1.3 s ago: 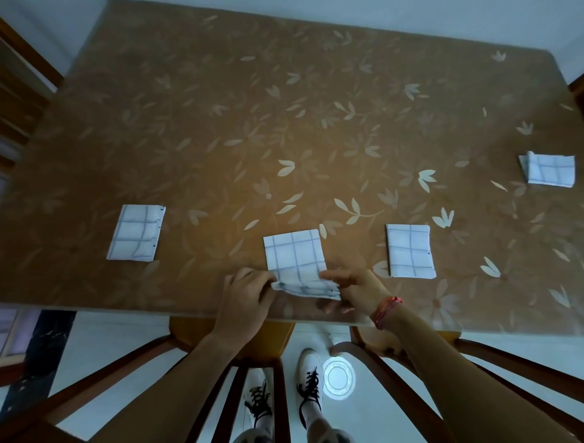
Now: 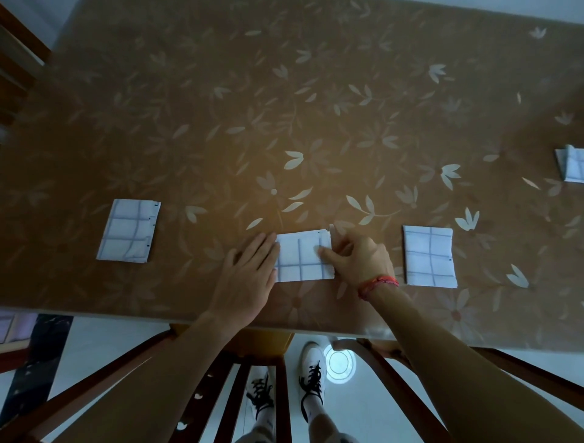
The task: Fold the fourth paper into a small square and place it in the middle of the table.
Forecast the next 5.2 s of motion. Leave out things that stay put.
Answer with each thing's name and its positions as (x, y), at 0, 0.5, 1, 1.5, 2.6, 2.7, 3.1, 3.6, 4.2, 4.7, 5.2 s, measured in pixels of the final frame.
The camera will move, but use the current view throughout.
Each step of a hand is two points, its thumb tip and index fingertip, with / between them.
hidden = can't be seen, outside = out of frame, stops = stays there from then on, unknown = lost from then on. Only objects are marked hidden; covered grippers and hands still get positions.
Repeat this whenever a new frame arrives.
white paper with blue grid pattern: (303, 256) (303, 254) (299, 256) (301, 257) (231, 236) (201, 247) outside outside outside outside outside
left hand: (272, 268)/(273, 247) (272, 267)/(271, 242) (273, 269)/(272, 244) (272, 268)/(278, 233) (204, 251)/(196, 230) (164, 272)/(157, 255) outside unknown
right hand: (322, 247)/(337, 254) (279, 260)/(285, 234) (302, 266)/(318, 234) (307, 260)/(311, 224) (273, 217)/(281, 229) (246, 222)/(247, 224) outside outside unknown

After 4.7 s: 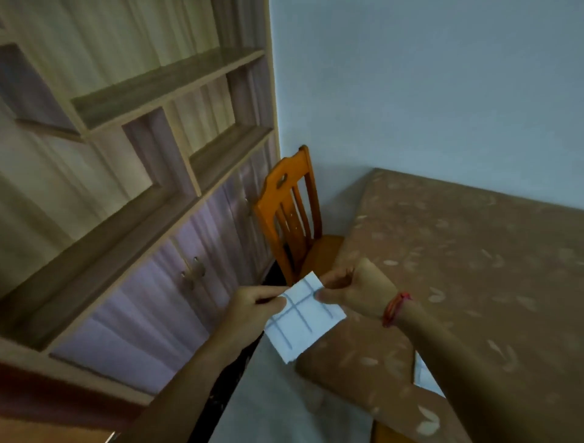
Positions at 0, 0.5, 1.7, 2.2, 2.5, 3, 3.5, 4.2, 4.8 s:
white paper with blue grid pattern: (304, 316) (367, 245) (411, 220) (414, 220) (414, 219) (415, 221) (411, 221) (415, 217) (415, 217)
left hand: (285, 298)/(295, 289) (344, 237)/(345, 233) (393, 214)/(393, 211) (399, 213)/(398, 211) (399, 207)/(400, 202) (399, 215)/(402, 208) (401, 217)/(407, 211) (397, 210)/(401, 208) (398, 211)/(403, 209)
right hand: (316, 294)/(315, 287) (386, 241)/(390, 241) (430, 219)/(428, 216) (434, 221)/(430, 220) (432, 220)/(431, 215) (433, 219)/(433, 219) (414, 223)/(423, 212) (437, 217)/(428, 216) (435, 218)/(427, 217)

